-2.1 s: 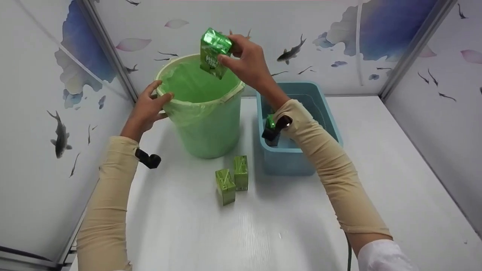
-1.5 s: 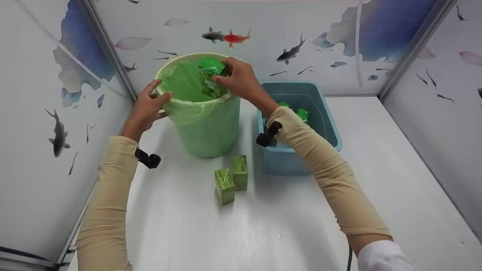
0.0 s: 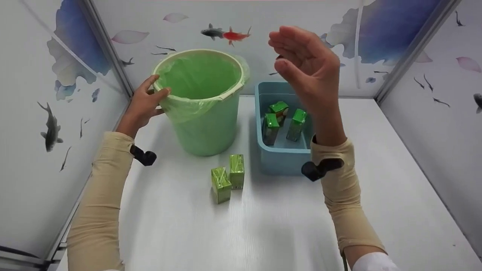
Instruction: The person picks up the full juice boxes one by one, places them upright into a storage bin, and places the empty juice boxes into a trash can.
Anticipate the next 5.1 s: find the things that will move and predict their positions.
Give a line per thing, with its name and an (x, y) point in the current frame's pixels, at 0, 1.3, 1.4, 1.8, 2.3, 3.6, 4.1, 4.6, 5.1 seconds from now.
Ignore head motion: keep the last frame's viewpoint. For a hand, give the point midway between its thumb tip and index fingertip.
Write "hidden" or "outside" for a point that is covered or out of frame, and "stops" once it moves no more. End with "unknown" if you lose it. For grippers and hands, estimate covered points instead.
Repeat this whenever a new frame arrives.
green and yellow lemon juice box: (221, 185) (221, 185) (221, 185) (221, 185) (221, 186) (235, 112) (235, 64) (214, 56) (217, 69)
right hand: (284, 50) (226, 169) (224, 171) (220, 179) (220, 182) (262, 109) (262, 61) (229, 50) (225, 59)

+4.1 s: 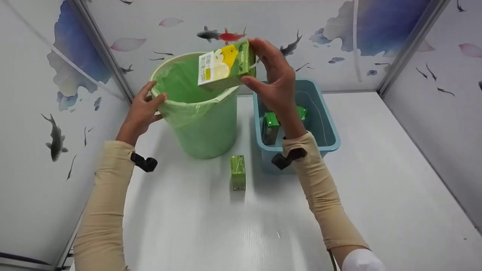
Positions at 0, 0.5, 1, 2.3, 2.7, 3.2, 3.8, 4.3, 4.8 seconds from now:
green and yellow lemon juice box: (226, 66) (206, 60) (211, 72) hidden hidden hidden hidden hidden hidden
green and yellow lemon juice box: (238, 172) (238, 172) (238, 172) (238, 172) (238, 172) (238, 172) (237, 173) (236, 171) (228, 156)
right hand: (254, 61) (222, 52) (219, 61) (267, 77) (259, 116) (230, 161) (239, 164) (238, 163) (234, 149)

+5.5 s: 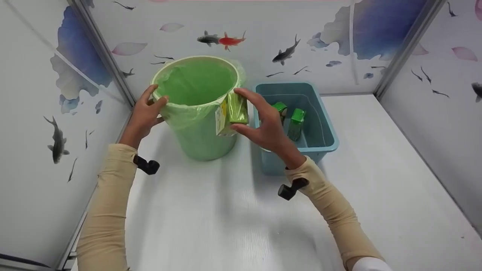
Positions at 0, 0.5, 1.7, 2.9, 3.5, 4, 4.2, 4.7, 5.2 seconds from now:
green and yellow lemon juice box: (232, 114) (237, 87) (231, 35) hidden hidden hidden hidden hidden hidden
right hand: (238, 110) (246, 86) (240, 34) (219, 62) (241, 54) (251, 69) (257, 71) (293, 86) (323, 111)

